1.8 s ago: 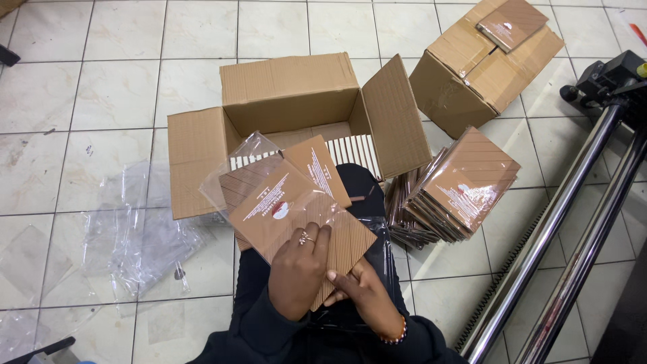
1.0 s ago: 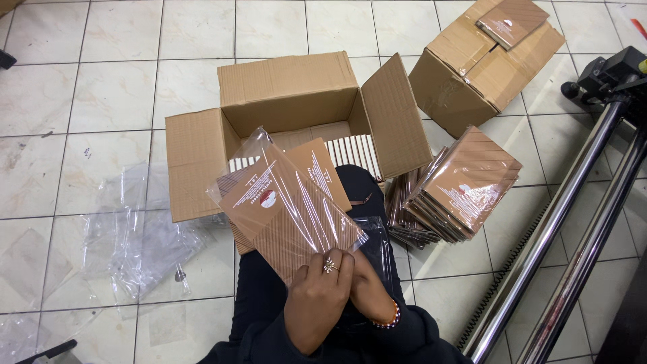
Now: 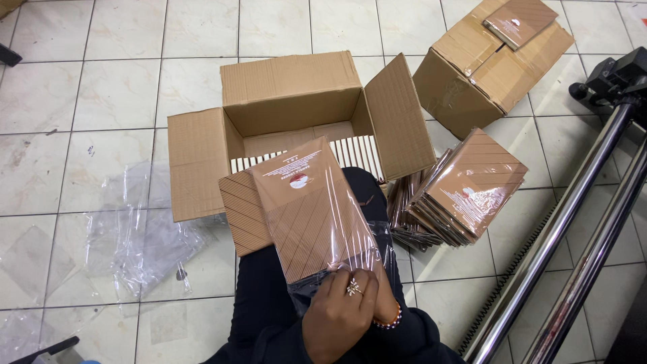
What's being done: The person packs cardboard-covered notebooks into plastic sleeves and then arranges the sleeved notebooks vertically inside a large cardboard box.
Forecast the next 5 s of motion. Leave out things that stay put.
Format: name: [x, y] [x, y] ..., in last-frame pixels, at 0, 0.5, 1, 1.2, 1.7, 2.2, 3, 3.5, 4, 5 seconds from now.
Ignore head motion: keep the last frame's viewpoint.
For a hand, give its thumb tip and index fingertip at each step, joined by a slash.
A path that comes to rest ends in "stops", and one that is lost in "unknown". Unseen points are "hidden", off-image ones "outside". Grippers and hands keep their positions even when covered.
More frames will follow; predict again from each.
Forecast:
brown striped notebook: [314, 210] [346, 197] [308, 213] [309, 216] [300, 216] [302, 213] [305, 203] [307, 201] [310, 205] [434, 192]
clear plastic sleeve: [316, 217] [347, 201] [310, 221] [311, 223] [302, 223] [304, 221] [305, 204] [307, 202] [310, 206] [434, 192]
brown striped notebook: [253, 207] [253, 207] [253, 207] [253, 207] [253, 207] [253, 207] [253, 207] [253, 207] [253, 207] [275, 182]
left hand: [367, 279]/[370, 274] [355, 302]/[365, 302] [309, 291]/[302, 276] [303, 281]/[310, 277] [299, 284]/[310, 298] [304, 309]/[284, 303] [297, 268]/[293, 274] [286, 259]/[281, 272] [301, 256]/[295, 245] [253, 211]/[265, 185]
right hand: [362, 282]/[356, 281] [374, 268]/[377, 250] [326, 267]/[319, 266] [326, 271]/[317, 267] [316, 264]/[321, 253] [366, 269]/[357, 265] [362, 237]/[367, 242] [362, 233]/[368, 240] [353, 259]/[354, 251] [472, 239]/[462, 224]

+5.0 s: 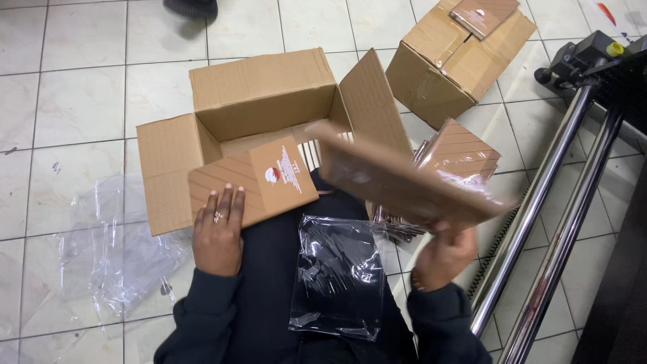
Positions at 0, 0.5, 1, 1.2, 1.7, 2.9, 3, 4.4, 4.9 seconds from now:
brown striped notebook: [409, 184] [468, 172] stops
clear plastic sleeve: [409, 184] [468, 172] stops
brown striped notebook: [253, 185] [256, 210] [254, 211] [254, 212] [257, 220] stops
clear plastic sleeve: [339, 276] [339, 276] [339, 276] [349, 286] [347, 247] [255, 213] [255, 213] [310, 265] [318, 309]
left hand: [233, 216]/[243, 189] [249, 259]/[261, 230] [260, 277]/[265, 246] [263, 280]/[271, 257] [264, 277]/[307, 259] [237, 241]/[253, 242] [238, 241]/[257, 244] [302, 319]/[283, 274] [261, 299]/[270, 314]
right hand: [451, 226]/[441, 213] [473, 206]/[477, 209] [414, 246]/[407, 235] [381, 251]/[377, 249] [395, 211]/[395, 211] [370, 255]/[360, 254] [373, 257]/[362, 257] [402, 258]/[395, 255] [388, 268]/[381, 266]

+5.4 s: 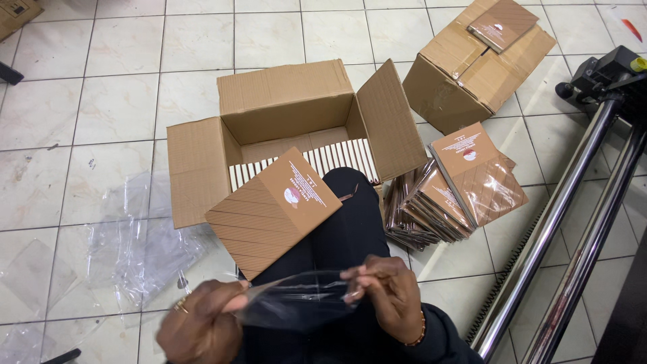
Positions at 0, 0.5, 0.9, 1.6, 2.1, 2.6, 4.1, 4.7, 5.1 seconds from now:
brown striped notebook: [274, 212] [274, 212] [274, 212] [274, 212] [285, 217] [286, 232] [296, 234] [291, 236] [305, 241]
clear plastic sleeve: [296, 300] [235, 261] [224, 258] [259, 298] [324, 280] [413, 257] [283, 204] [277, 205] [273, 200]
left hand: [229, 283]/[248, 289] [286, 254]/[283, 245] [231, 226]/[225, 189] [259, 209]/[256, 186] [262, 226]/[250, 203] [184, 326]/[168, 287] [264, 268]/[281, 246] [298, 268]/[287, 241] [262, 249]/[266, 242]
right hand: [363, 275]/[364, 265] [311, 262]/[308, 259] [277, 279]/[278, 267] [276, 293]/[287, 301] [388, 271]/[388, 274] [390, 290]/[400, 283] [312, 281]/[315, 291] [300, 272]/[304, 242] [315, 270]/[320, 240]

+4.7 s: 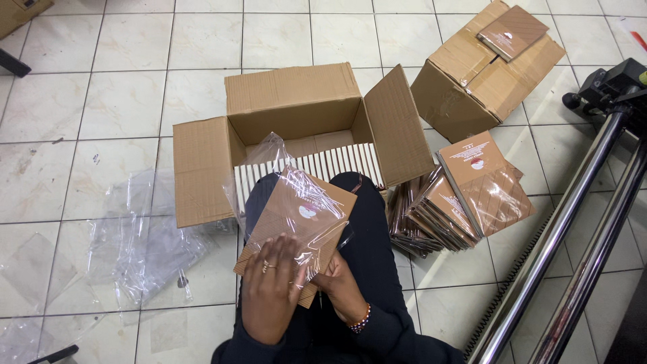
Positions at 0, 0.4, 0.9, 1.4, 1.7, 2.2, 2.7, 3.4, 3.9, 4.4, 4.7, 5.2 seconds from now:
brown striped notebook: [296, 237] [310, 242] [412, 222] [368, 298] [364, 299] [359, 299] [346, 275] [330, 267] [333, 252] [318, 238] [311, 240] [313, 235]
clear plastic sleeve: [284, 205] [280, 200] [261, 205] [263, 215] [254, 216] [259, 217] [259, 217] [262, 208] [274, 192] [265, 174] [261, 173] [268, 165]
left hand: [303, 269]/[294, 241] [268, 249]/[272, 242] [289, 241]/[279, 228] [283, 249]/[274, 253] [285, 242]/[280, 248] [288, 247]/[283, 252] [281, 253]/[280, 240] [293, 254]/[295, 243] [278, 249]/[273, 237] [290, 252]/[295, 235] [299, 238]/[298, 218] [305, 235]/[294, 222]
right hand: [305, 273]/[310, 243] [320, 272]/[325, 241] [441, 239]/[431, 219] [402, 268]/[395, 245] [420, 298]/[411, 270] [401, 271]/[396, 256] [387, 246]/[384, 235] [369, 271]/[370, 242] [376, 264]/[380, 246] [359, 261]/[373, 244] [347, 266]/[359, 242] [347, 264]/[360, 238]

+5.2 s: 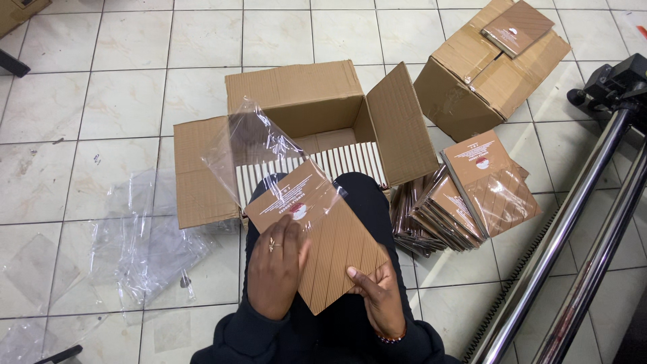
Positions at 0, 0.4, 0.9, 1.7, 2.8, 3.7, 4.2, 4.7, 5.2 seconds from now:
brown striped notebook: [315, 238] [308, 245] [306, 249] [307, 231] [311, 232] [291, 219] [292, 221] [295, 226] [303, 220]
clear plastic sleeve: [270, 167] [257, 178] [260, 182] [305, 226] [311, 230] [293, 227] [294, 229] [296, 232] [302, 220]
left hand: [308, 238]/[297, 225] [290, 230]/[294, 219] [299, 234]/[308, 225] [349, 272]/[350, 264] [319, 299]/[325, 319] [314, 293]/[321, 304] [279, 302]/[278, 287] [275, 298]/[276, 295] [267, 278]/[267, 285]
right hand: [350, 267]/[363, 240] [341, 276]/[351, 246] [339, 280]/[349, 250] [347, 280]/[347, 267] [319, 308]/[305, 293] [311, 265]/[315, 249] [343, 286]/[332, 267] [359, 268]/[353, 271] [351, 256]/[352, 263]

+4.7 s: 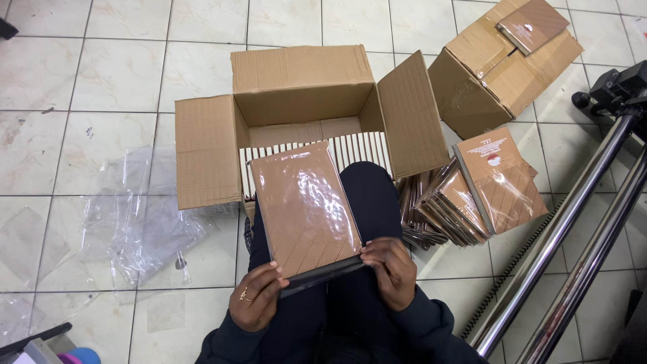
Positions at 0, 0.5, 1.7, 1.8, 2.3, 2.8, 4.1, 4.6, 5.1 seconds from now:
brown striped notebook: [305, 210] [313, 205] [317, 115] [306, 93] [318, 88] [370, 65] [371, 112] [374, 104] [372, 115]
clear plastic sleeve: [306, 216] [313, 205] [317, 115] [306, 93] [318, 88] [370, 65] [371, 112] [374, 104] [372, 115]
left hand: [282, 282]/[283, 279] [276, 262]/[274, 269] [286, 126]/[273, 115] [282, 88]/[266, 86] [319, 83]/[300, 69] [365, 66]/[357, 61] [381, 117]/[365, 109] [380, 98]/[365, 84] [366, 96]/[367, 99]
right hand: [371, 256]/[363, 258] [361, 243]/[362, 250] [394, 127]/[405, 113] [387, 94]/[400, 77] [378, 75]/[387, 61] [398, 147]/[401, 142] [379, 154]/[376, 160] [381, 160]/[379, 164] [380, 161]/[378, 165]

